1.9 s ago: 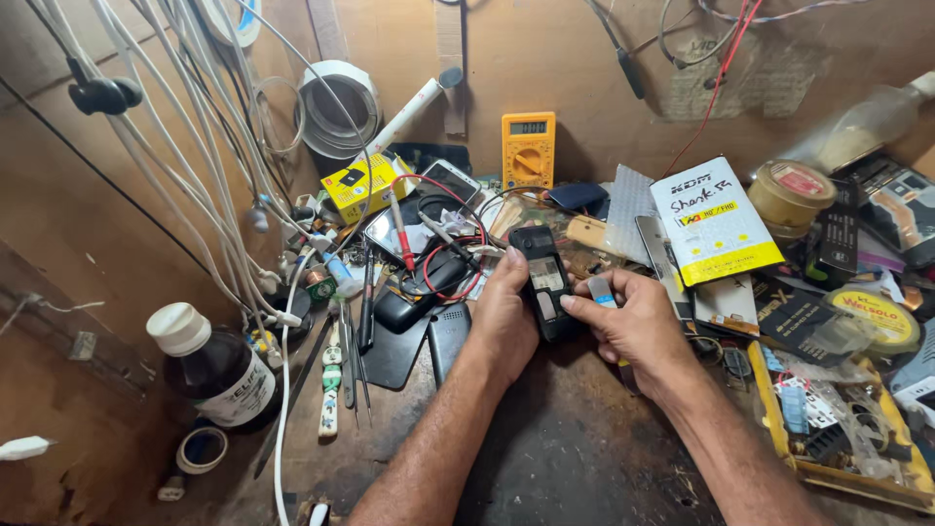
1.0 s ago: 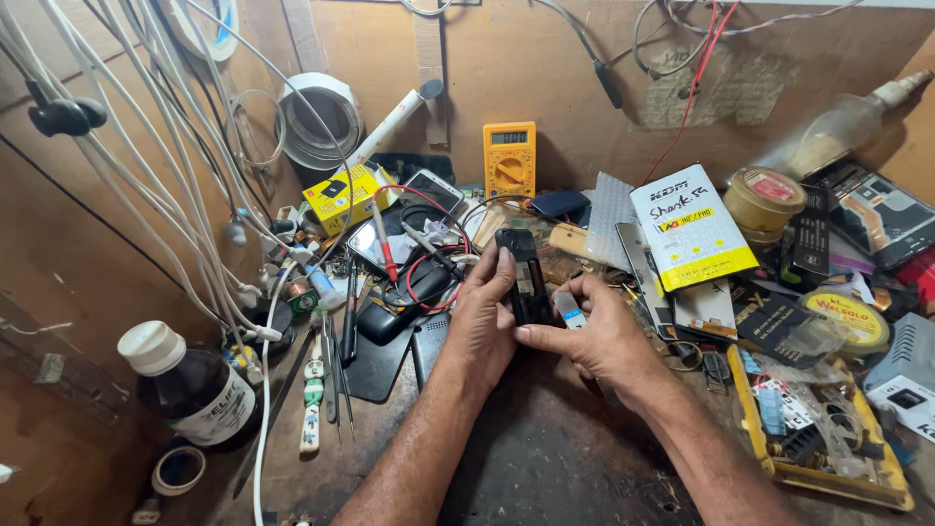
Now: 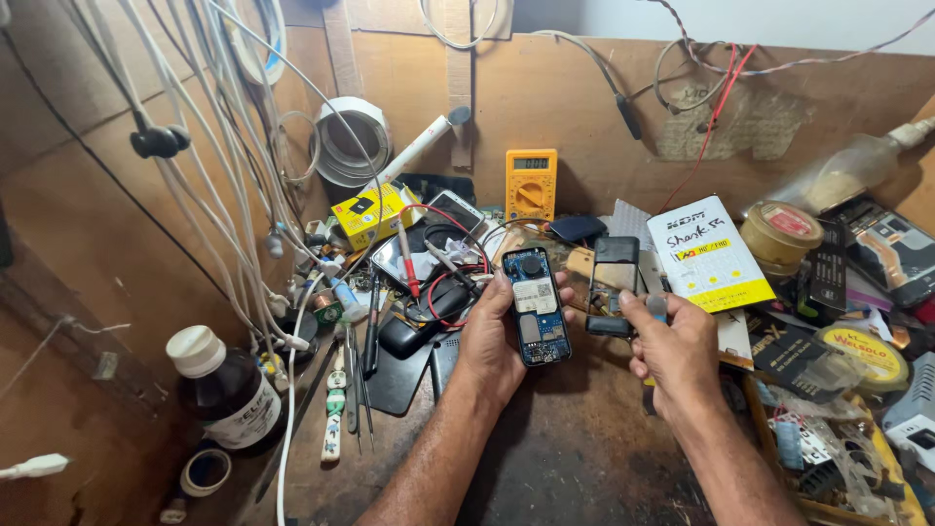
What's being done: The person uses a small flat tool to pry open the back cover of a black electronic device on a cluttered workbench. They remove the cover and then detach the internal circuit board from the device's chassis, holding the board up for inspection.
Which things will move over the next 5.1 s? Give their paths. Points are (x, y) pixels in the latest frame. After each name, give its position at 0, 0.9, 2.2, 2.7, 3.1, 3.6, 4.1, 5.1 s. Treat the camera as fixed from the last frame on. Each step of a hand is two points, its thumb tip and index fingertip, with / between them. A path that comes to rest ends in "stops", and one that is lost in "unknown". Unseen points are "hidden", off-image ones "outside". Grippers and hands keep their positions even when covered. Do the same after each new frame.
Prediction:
black phone back cover frame: (614, 286) (600, 304) (586, 289) stops
flat metal pry tool with blue and yellow band: (654, 330) (655, 320) (591, 340) (587, 341) (600, 302) (598, 315) (588, 324) (590, 346)
left hand: (497, 271)/(533, 262) (496, 272)/(525, 260) (497, 275)/(528, 265) (496, 275)/(528, 265) (494, 276)/(522, 261) (486, 278)/(519, 262) (496, 273)/(523, 262) (523, 276)/(526, 261)
right hand: (625, 296)/(629, 311) (631, 301)/(644, 295) (544, 339)/(567, 318) (539, 339)/(560, 321) (590, 300)/(580, 295) (578, 315)/(576, 296) (568, 316)/(572, 297) (575, 313)/(571, 303)

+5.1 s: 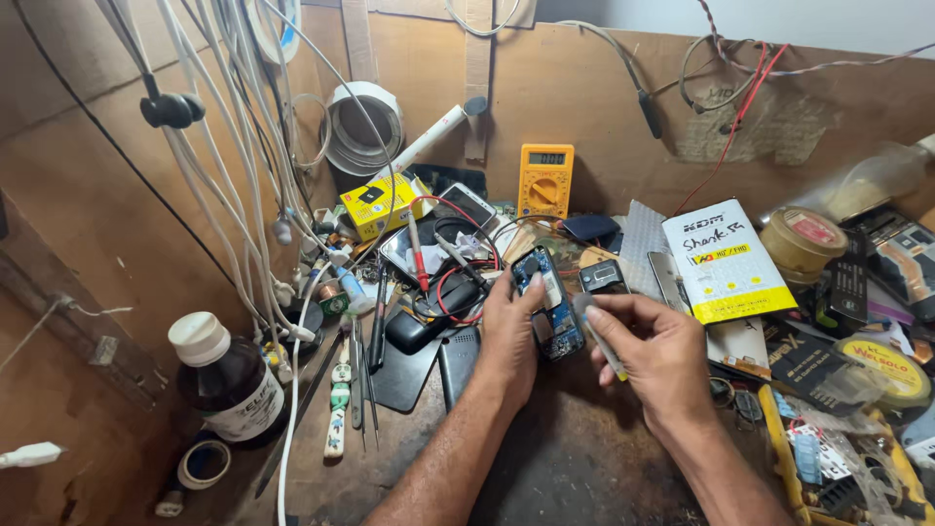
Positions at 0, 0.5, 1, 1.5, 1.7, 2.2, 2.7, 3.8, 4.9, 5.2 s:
black phone front housing with keypad: (546, 304) (566, 317) (565, 319) (562, 316) (564, 319) (550, 310) (546, 300) (562, 315) (557, 309) (546, 309)
blue circuit board with screen: (549, 302) (567, 315) (567, 318) (563, 314) (564, 317) (551, 307) (551, 298) hidden hidden (564, 319)
flat metal pry tool with blue and yellow band: (606, 348) (616, 327) (612, 341) (613, 339) (604, 322) (585, 353) (574, 336) (630, 322) (624, 334) (630, 335)
left hand: (539, 274)/(542, 258) (542, 296)/(535, 260) (539, 295)/(537, 263) (537, 291)/(547, 268) (543, 291)/(545, 267) (521, 275)/(536, 244) (531, 274)/(532, 237) (560, 275)/(529, 264) (572, 281)/(535, 240) (543, 269)/(518, 255)
right hand: (593, 313)/(588, 303) (597, 303)/(603, 292) (595, 301)/(593, 297) (599, 303)/(594, 299) (602, 309)/(605, 304) (569, 325)/(568, 316) (557, 326)/(560, 308) (613, 313)/(615, 309) (589, 320)/(580, 334) (584, 330)/(585, 331)

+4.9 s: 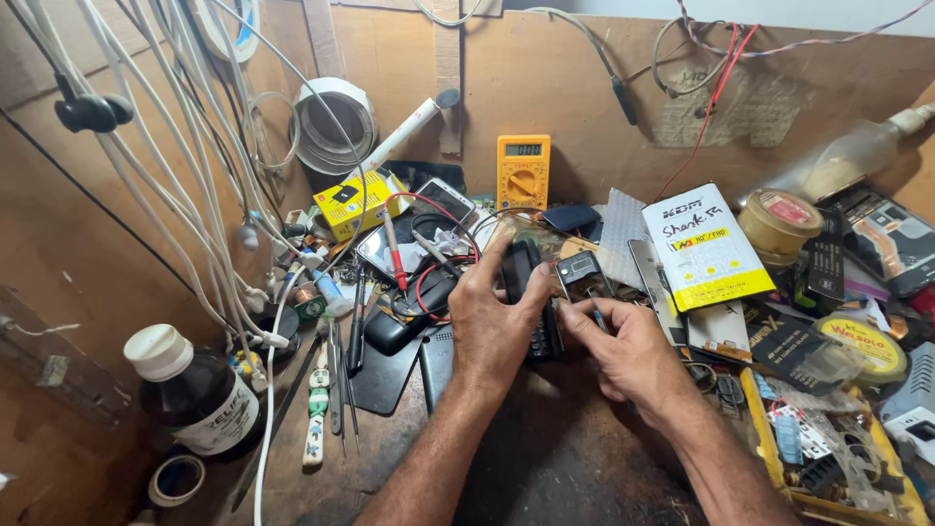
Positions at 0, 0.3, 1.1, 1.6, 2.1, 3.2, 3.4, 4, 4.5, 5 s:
black phone front housing with keypad: (532, 301) (522, 301) (525, 302) (512, 294) (501, 314) (551, 314) (574, 306) hidden hidden hidden
blue circuit board with screen: hidden (540, 310) (546, 297) (547, 289) (545, 302) (656, 274) (649, 274) (663, 273) (651, 270) (588, 289)
flat metal pry tool with blue and yellow band: (600, 323) (605, 323) (616, 319) (629, 330) (624, 332) (707, 310) (707, 303) (721, 302) (710, 299) (643, 314)
left hand: (545, 271)/(506, 232) (516, 261)/(492, 248) (518, 268)/(500, 254) (500, 260)/(493, 242) (535, 290)/(515, 257) (532, 270)/(517, 257) (561, 266)/(531, 268) (629, 301)/(552, 255) (559, 275)/(506, 216) (516, 255)/(481, 199)
right hand: (565, 310)/(557, 325) (559, 321)/(561, 321) (576, 310)/(579, 283) (582, 320)/(579, 289) (578, 303)/(573, 316) (673, 270)/(677, 285) (666, 269)/(677, 282) (676, 261)/(681, 278) (668, 264)/(674, 280) (604, 280)/(608, 290)

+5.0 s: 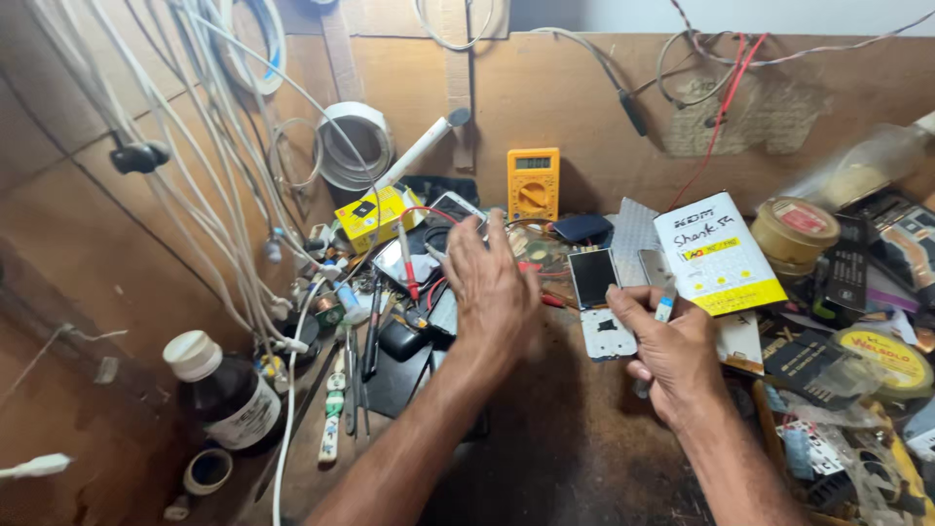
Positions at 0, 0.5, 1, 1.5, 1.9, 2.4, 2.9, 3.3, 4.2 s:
blue circuit board with screen: (600, 304) (569, 326) (570, 333) (563, 322) (550, 312) (552, 314) (551, 313) (551, 313) (567, 325)
flat metal pry tool with blue and yellow band: (656, 329) (643, 323) (619, 307) (630, 313) (631, 360) (637, 358) (630, 372) (632, 375) (650, 343)
left hand: (529, 272)/(494, 219) (567, 337)/(567, 288) (569, 344)/(569, 293) (558, 339)/(568, 294) (517, 298)/(552, 285) (516, 292)/(555, 292) (532, 302)/(556, 284) (534, 303)/(556, 284) (549, 312)/(573, 297)
right hand: (616, 296)/(621, 305) (579, 319)/(596, 291) (565, 337)/(573, 277) (587, 326)/(593, 289) (591, 368)/(589, 349) (592, 360)/(590, 346) (589, 368)/(581, 352) (584, 366)/(578, 349) (603, 336)/(603, 309)

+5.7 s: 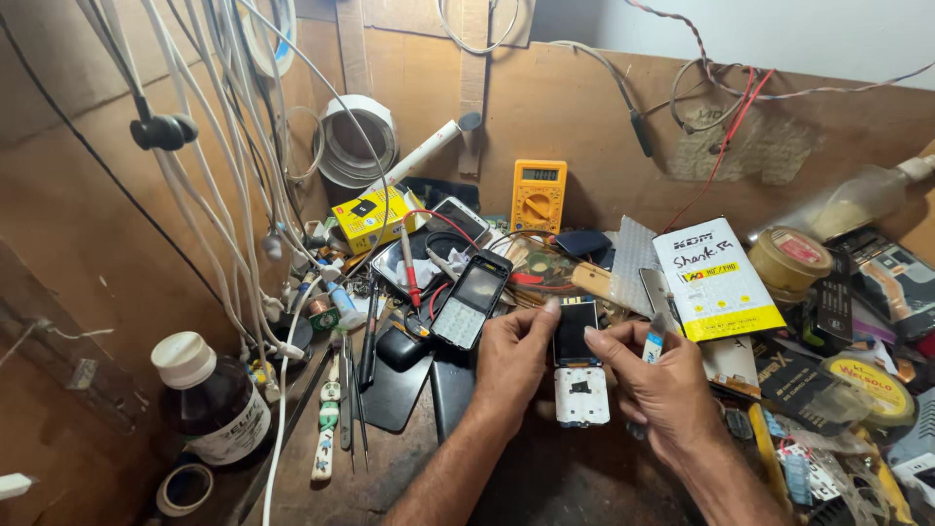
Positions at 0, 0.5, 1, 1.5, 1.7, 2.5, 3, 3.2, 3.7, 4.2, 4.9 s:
blue circuit board with screen: (579, 362) (583, 356) (608, 394) (607, 394) (606, 394) (611, 401) (596, 358) (588, 357) (579, 359) stops
flat metal pry tool with blue and yellow band: (650, 358) (664, 320) hidden hidden hidden hidden hidden hidden hidden hidden hidden
left hand: (559, 305)/(572, 323) (571, 349)/(576, 322) (602, 378)/(607, 353) (603, 383)/(608, 352) (601, 384)/(608, 349) (606, 390)/(615, 358) (588, 361)/(591, 322) (581, 357)/(582, 312) (562, 336)/(560, 305) (557, 333)/(557, 305) (558, 334)/(564, 317)
right hand: (598, 338)/(604, 349) (628, 314)/(659, 305) (590, 296)/(606, 272) (588, 284)/(609, 266) (586, 285)/(611, 263) (579, 284)/(602, 263) (626, 306)/(618, 305) (612, 319)/(598, 316) (598, 334)/(595, 334) stops

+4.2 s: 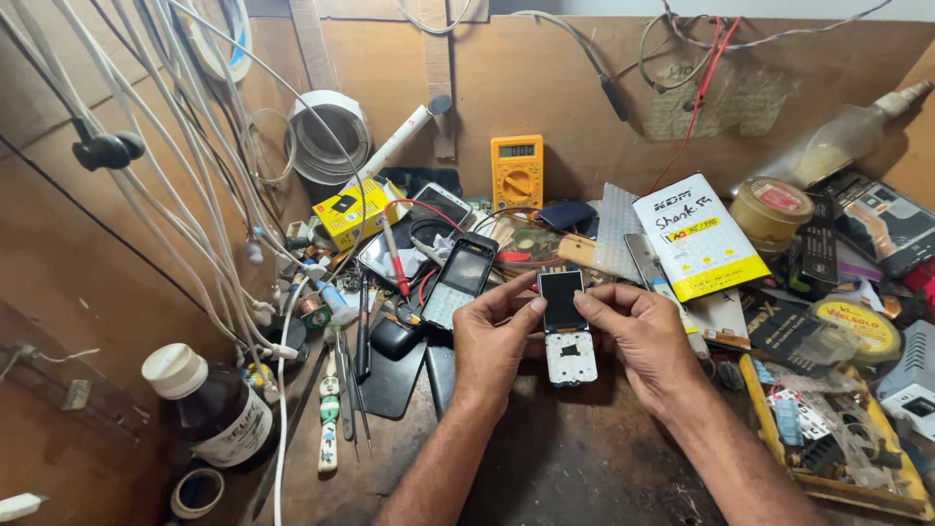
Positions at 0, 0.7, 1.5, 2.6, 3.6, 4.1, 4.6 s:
blue circuit board with screen: (565, 327) (571, 329) (554, 309) (601, 296) (609, 287) stops
left hand: (542, 301)/(541, 274) (544, 302)/(549, 285) (542, 289)/(568, 289) (553, 311)/(572, 303) (566, 329)/(567, 313) stops
right hand: (584, 299)/(578, 301) (588, 298)/(583, 299) (603, 279)/(586, 281) (631, 262)/(632, 271) (634, 256)/(635, 265) (640, 260)/(640, 271) (641, 261)/(641, 274)

